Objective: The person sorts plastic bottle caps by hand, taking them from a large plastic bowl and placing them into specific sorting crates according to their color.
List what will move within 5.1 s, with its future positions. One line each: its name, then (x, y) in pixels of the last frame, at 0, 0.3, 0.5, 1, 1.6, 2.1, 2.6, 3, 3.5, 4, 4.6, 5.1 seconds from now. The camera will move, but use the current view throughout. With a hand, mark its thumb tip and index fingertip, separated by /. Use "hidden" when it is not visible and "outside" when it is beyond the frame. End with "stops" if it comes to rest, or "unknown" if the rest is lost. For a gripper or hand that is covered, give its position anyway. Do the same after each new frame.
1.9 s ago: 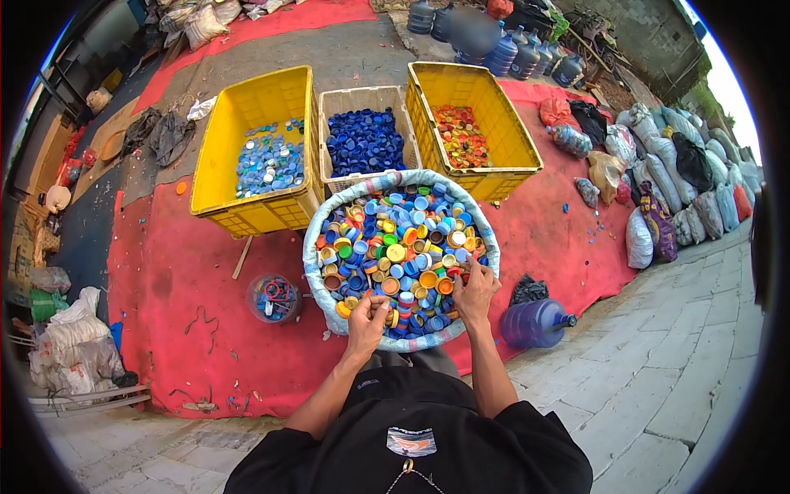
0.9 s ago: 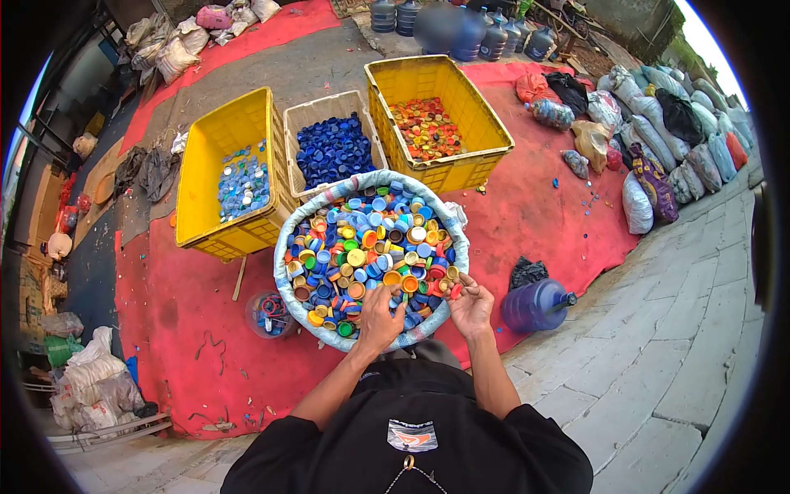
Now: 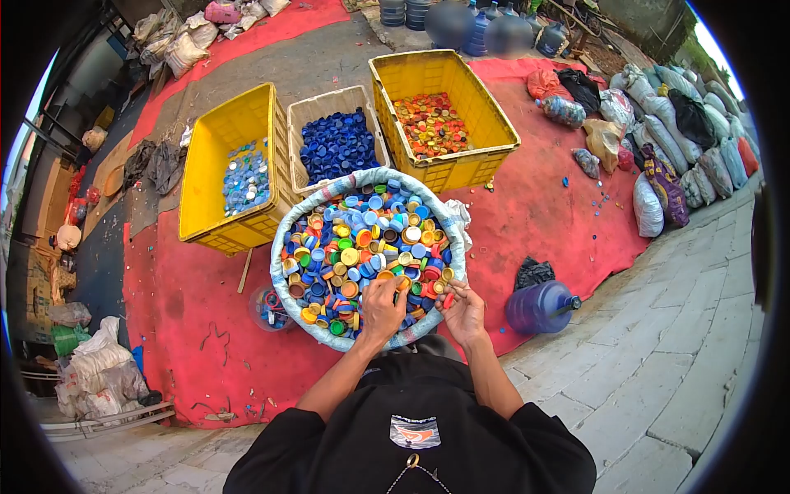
orange bottle caps: hidden (366, 291) (341, 308) (324, 323) (318, 303) hidden hidden hidden (351, 260) (406, 257) hidden hidden
red bottle caps: (448, 300) (434, 287) (429, 283) (417, 272) (401, 257) (435, 303) (434, 304) (428, 307) (433, 299) (469, 277) hidden hidden
left hand: (405, 290)/(402, 279) (351, 281)/(360, 281) (325, 288)/(335, 293) (308, 304)/(317, 305) (315, 281)/(315, 284) (359, 255)/(356, 249) (360, 256)/(361, 250) (361, 257)/(361, 250) (354, 248)/(356, 246) (409, 245)/(415, 235) (359, 168)/(374, 168) (309, 274)/(327, 282)
right hand: (459, 287)/(453, 280) (429, 270)/(433, 267) (393, 258)/(396, 246) (362, 244)/(361, 232) (392, 244)/(389, 236) (442, 289)/(433, 277) (436, 289)/(430, 278) (429, 292)/(423, 282) (444, 288)/(433, 276) (475, 275)/(467, 256) (485, 205)/(488, 194) (452, 255)/(455, 239)

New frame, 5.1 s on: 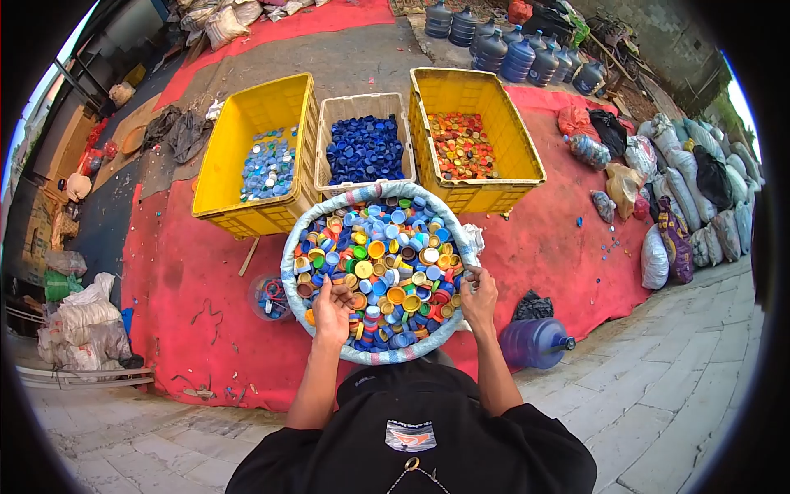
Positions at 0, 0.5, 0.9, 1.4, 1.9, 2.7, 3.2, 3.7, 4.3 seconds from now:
dark blue bottle caps: hidden hidden hidden hidden hidden hidden (342, 281) (351, 306) (303, 340)
left hand: (322, 278)/(340, 289) (337, 307)/(345, 311) (393, 298)/(389, 288) (404, 306)/(410, 305) (380, 246)/(369, 232) (344, 287)/(338, 273) (352, 290)/(342, 270) (363, 307)/(365, 299) (295, 319)/(302, 330)
right hand: (466, 283)/(471, 268) (439, 253)/(442, 225) (417, 287)/(427, 253) (404, 323)/(416, 288) (443, 301)/(449, 285) (440, 302)/(434, 301) (430, 305)/(424, 302) (368, 328)/(374, 301) (339, 287)/(331, 274)

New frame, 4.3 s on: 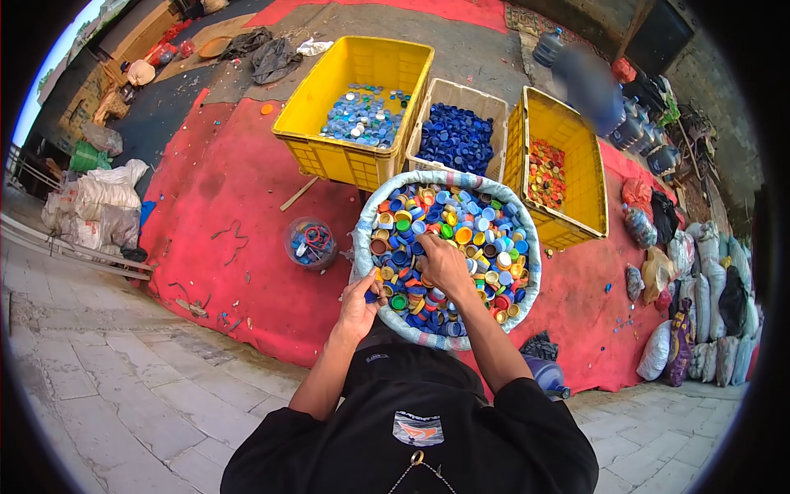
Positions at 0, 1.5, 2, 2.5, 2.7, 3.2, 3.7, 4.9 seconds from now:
dark blue bottle caps: (370, 296) (405, 255) (416, 269) hidden hidden hidden hidden hidden
light blue bottle caps: hidden hidden hidden hidden hidden (485, 224) (483, 223) (517, 329)
left hand: (371, 272)/(373, 286) (408, 254)/(407, 251) (415, 256)/(426, 252) (423, 117)/(425, 127) (398, 187)/(410, 197) (397, 265)/(405, 292) (405, 269)/(414, 293) (481, 229)/(481, 207)
right hand: (426, 257)/(423, 242) (481, 308)/(472, 276) (474, 297)/(464, 265) (527, 168)/(523, 156) (517, 243)/(525, 227) (483, 238)/(492, 218) (482, 234)/(490, 213) (529, 328)/(521, 321)

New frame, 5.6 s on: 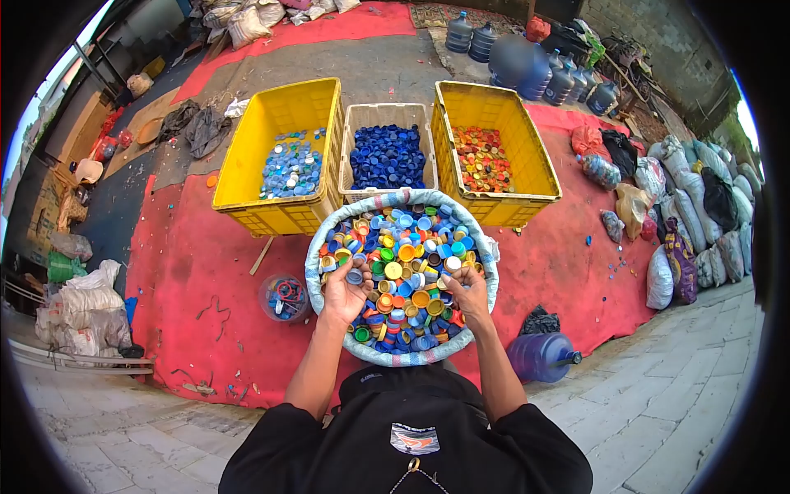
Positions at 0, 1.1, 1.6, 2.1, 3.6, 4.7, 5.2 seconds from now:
light blue bottle caps: hidden hidden (465, 299) (465, 322) (291, 189) hidden hidden
light blue bottle caps: (354, 277) (351, 323) hidden hidden (264, 200) hidden hidden
left hand: (348, 258)/(358, 261) (348, 299)/(351, 301) (388, 249)/(384, 241) (411, 244)/(403, 238) (229, 196)/(268, 192) (352, 297)/(344, 288) (356, 280)/(347, 273)
right hand: (445, 277)/(452, 281) (431, 250)/(435, 231) (480, 286)/(460, 276) (477, 311)/(464, 300) (319, 192)/(308, 192) (417, 316)/(414, 302) (417, 327)/(415, 313)

